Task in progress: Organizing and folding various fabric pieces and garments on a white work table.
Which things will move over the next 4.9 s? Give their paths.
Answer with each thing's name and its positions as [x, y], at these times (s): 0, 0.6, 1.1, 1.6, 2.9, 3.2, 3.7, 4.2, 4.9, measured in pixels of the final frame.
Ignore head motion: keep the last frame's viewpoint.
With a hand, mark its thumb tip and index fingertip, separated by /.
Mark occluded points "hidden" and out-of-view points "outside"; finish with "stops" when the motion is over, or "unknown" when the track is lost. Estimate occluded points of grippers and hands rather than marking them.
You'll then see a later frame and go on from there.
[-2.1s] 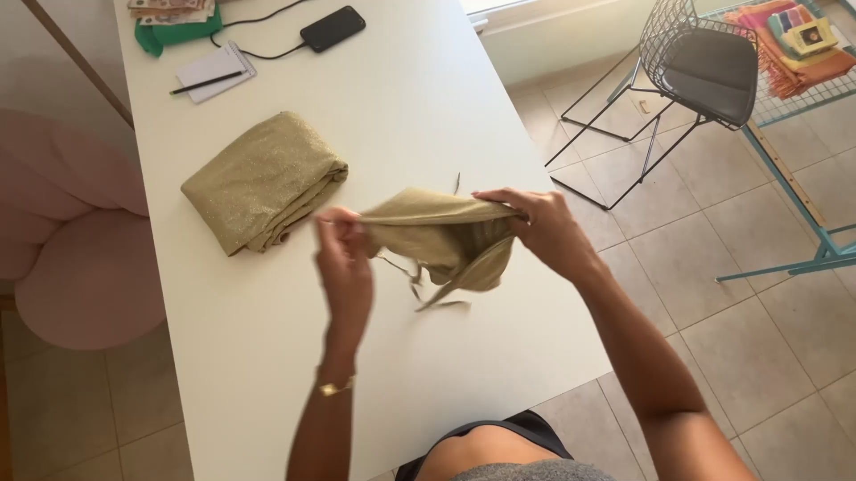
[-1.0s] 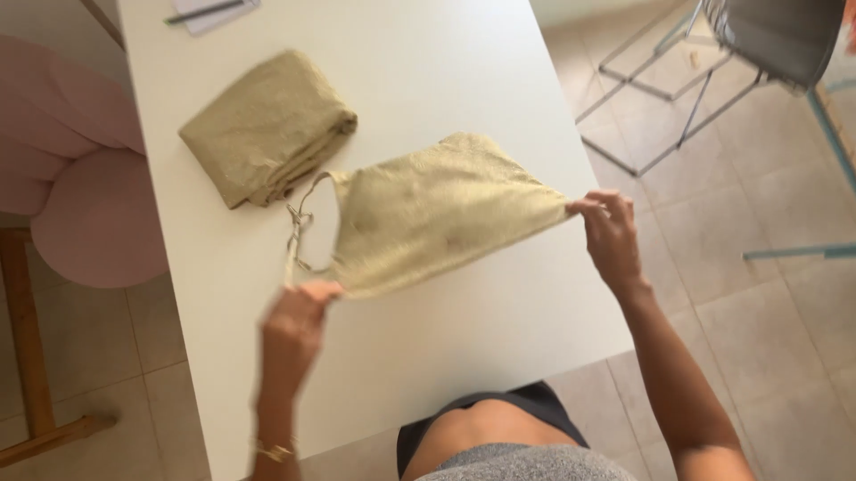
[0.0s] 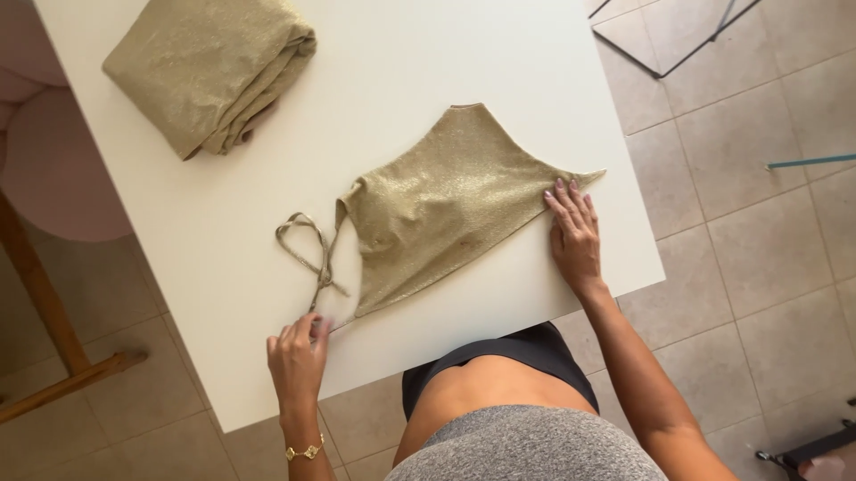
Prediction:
gold glittery halter top: [444, 207] [449, 214] [419, 169] [422, 188] [417, 220] [412, 216] [412, 214] [414, 212] [431, 217]
left hand: [330, 323]/[320, 321] [346, 255]/[371, 222] [353, 260]/[360, 221] [436, 227]/[437, 192] [458, 151]/[458, 120] [455, 155]/[448, 123] [459, 156]/[452, 131] [458, 147]/[447, 110] [462, 137]/[457, 128]
right hand: [556, 217]/[548, 192] [469, 277]/[435, 269] [479, 240]/[463, 233] [506, 254]/[490, 234] [542, 214]/[530, 200] [522, 197]/[520, 188] [519, 196]/[530, 186] [509, 192]/[514, 168] [477, 172]/[482, 168]

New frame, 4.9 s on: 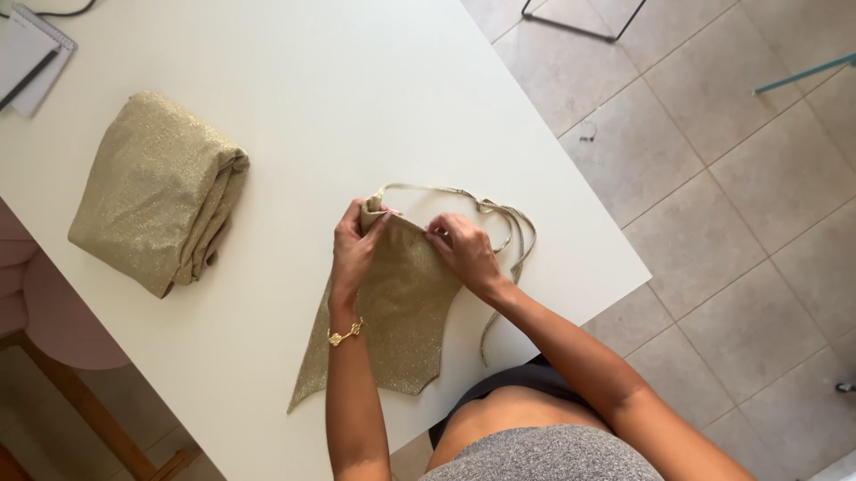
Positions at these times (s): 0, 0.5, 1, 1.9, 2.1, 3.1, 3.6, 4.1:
gold glittery halter top: [392, 297] [397, 311] [395, 305] [385, 300] [383, 300] [389, 294] [389, 285] [391, 271]
left hand: [396, 216]/[390, 208] [382, 249]/[378, 245] [384, 234]/[382, 220] [429, 268]/[419, 237] [429, 270]/[420, 240] [427, 262]/[419, 231] [420, 365]/[410, 350] [446, 356]/[439, 341]
right hand: [426, 236]/[430, 231] [438, 258]/[429, 258] [442, 255]/[429, 253] [471, 223]/[465, 195] [468, 202]/[460, 173] [463, 214]/[456, 176] [498, 266]/[473, 244] [496, 211]/[479, 198]

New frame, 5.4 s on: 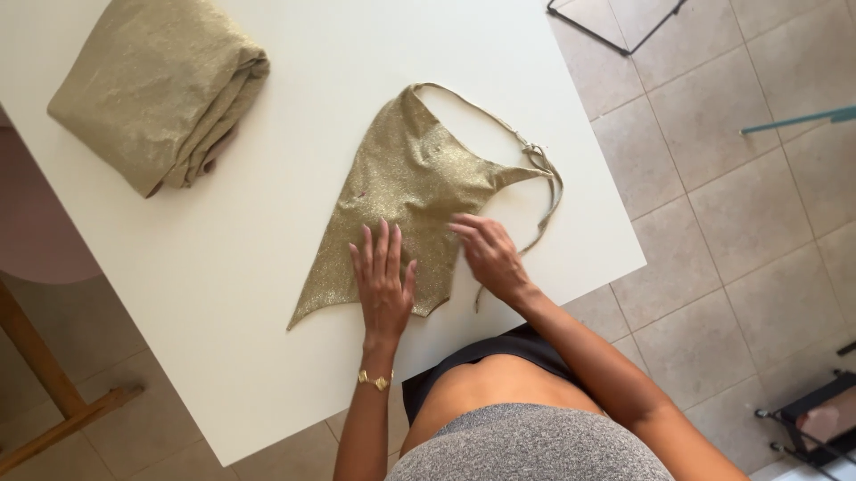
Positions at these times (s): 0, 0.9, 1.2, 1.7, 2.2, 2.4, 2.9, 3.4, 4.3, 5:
gold glittery halter top: [401, 207] [403, 235] [401, 239] [403, 242] [410, 243] [401, 245] [400, 242] [399, 241] [422, 241] [425, 241]
small sewing pins: hidden hidden hidden hidden hidden hidden hidden [413, 176] [423, 73] [423, 73]
left hand: [416, 260]/[399, 227] [372, 223]/[365, 228] [376, 242]/[375, 226] [384, 247]/[382, 221] [378, 230]/[379, 231] [364, 234]/[364, 227] [450, 210]/[412, 183] [454, 211]/[414, 184] [400, 189]/[375, 175] [440, 199]/[427, 192]
right hand: [462, 239]/[448, 226] [388, 255]/[382, 227] [380, 233]/[378, 226] [379, 242]/[382, 235] [381, 242]/[385, 236] [417, 206]/[416, 202] [438, 170]/[441, 169] [434, 182]/[434, 177] [451, 101]/[445, 76] [444, 194]/[448, 188]

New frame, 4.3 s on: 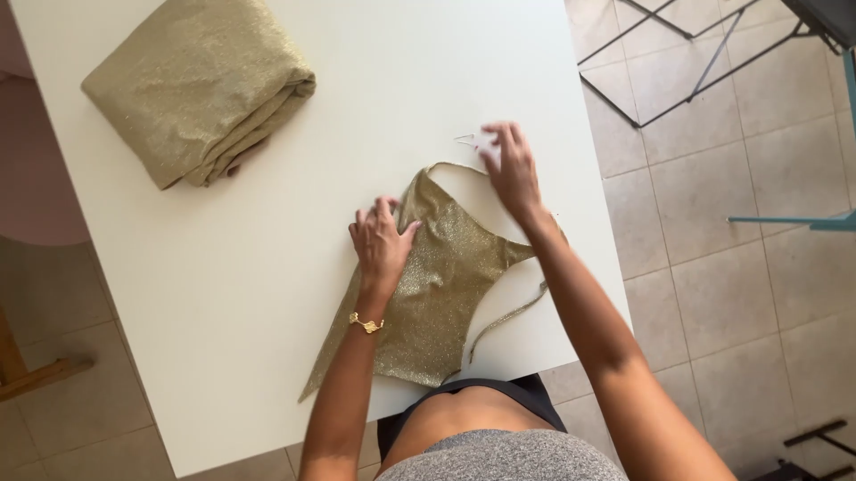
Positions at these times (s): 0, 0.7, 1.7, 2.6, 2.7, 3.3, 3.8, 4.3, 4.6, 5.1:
gold glittery halter top: [428, 281] [433, 283] [428, 282] [404, 267] [401, 270] [404, 280] [412, 280] [427, 277] [420, 282] [431, 278]
left hand: [416, 226]/[395, 207] [456, 246]/[443, 235] [417, 239]/[404, 213] [425, 358]/[417, 343] [427, 370]/[408, 348] [409, 376]/[404, 369] [429, 386]/[426, 386] [440, 371]/[440, 362] [442, 375]/[436, 378] [425, 355]/[418, 359]
right hand: [483, 153]/[483, 131] [460, 241]/[465, 235] [478, 146]/[490, 141] [503, 184]/[512, 169] [496, 263]/[504, 247] [424, 396]/[418, 391] [445, 387]/[438, 363] [440, 376]/[449, 345] [441, 358]/[439, 332] [420, 344]/[417, 315]

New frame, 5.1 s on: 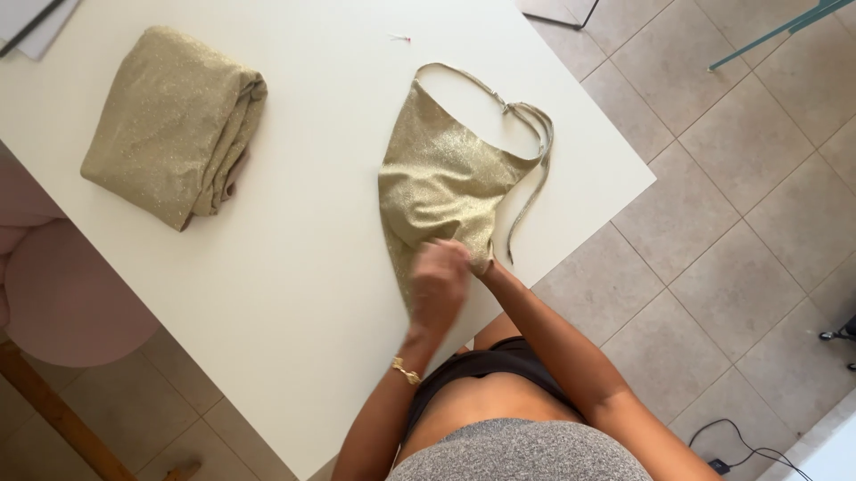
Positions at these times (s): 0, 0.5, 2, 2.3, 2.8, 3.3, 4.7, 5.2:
gold glittery halter top: [439, 194] [449, 201] [415, 221] [417, 220] [419, 228] [425, 215] [445, 255] [448, 267]
left hand: [463, 257]/[460, 264] [429, 218]/[414, 189] [471, 298]/[463, 297] [459, 294]/[455, 295] [477, 296]/[472, 294] [469, 288]/[469, 288] [427, 252]/[416, 226] [440, 230]/[435, 201]
right hand: [458, 261]/[445, 243] [455, 273]/[446, 252] [492, 302]/[479, 292] [479, 308]/[464, 300] [467, 296]/[466, 271] [463, 267]/[449, 263] [493, 298]/[482, 299] [459, 310]/[449, 316]

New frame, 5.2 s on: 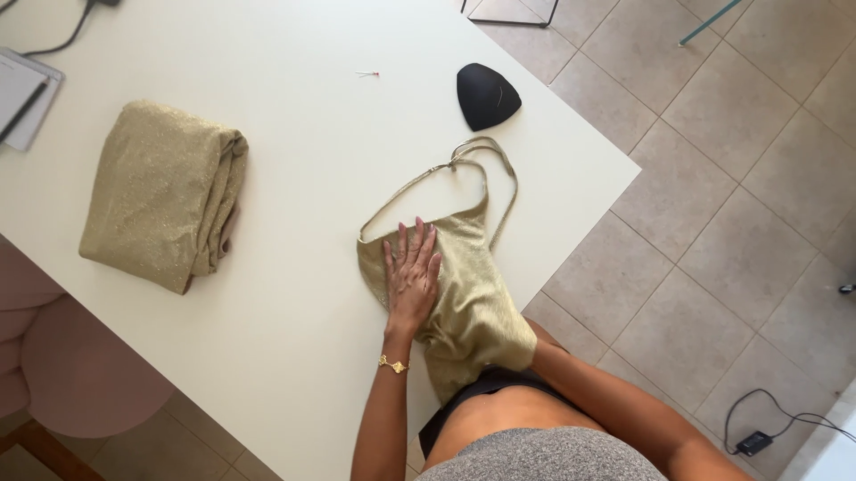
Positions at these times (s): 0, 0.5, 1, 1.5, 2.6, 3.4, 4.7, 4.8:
gold glittery halter top: [455, 291] [445, 300] [390, 318] [390, 303] [390, 256] [395, 258] [448, 263] [451, 258]
black foam bra pad: hidden [546, 345] [513, 119] [446, 71] hidden hidden hidden hidden
left hand: [441, 257]/[431, 227] [440, 263]/[425, 227] [402, 302]/[422, 271] [426, 336]/[401, 317] [396, 359]/[393, 345] [458, 345]/[451, 329] [451, 253]/[434, 240] [465, 264]/[445, 255]
right hand: [472, 334]/[463, 340] [547, 358]/[539, 365] [535, 116]/[534, 116] [461, 102]/[436, 79] [460, 244]/[438, 246] [467, 314]/[458, 312] [461, 282]/[469, 273] [468, 266]/[479, 247]

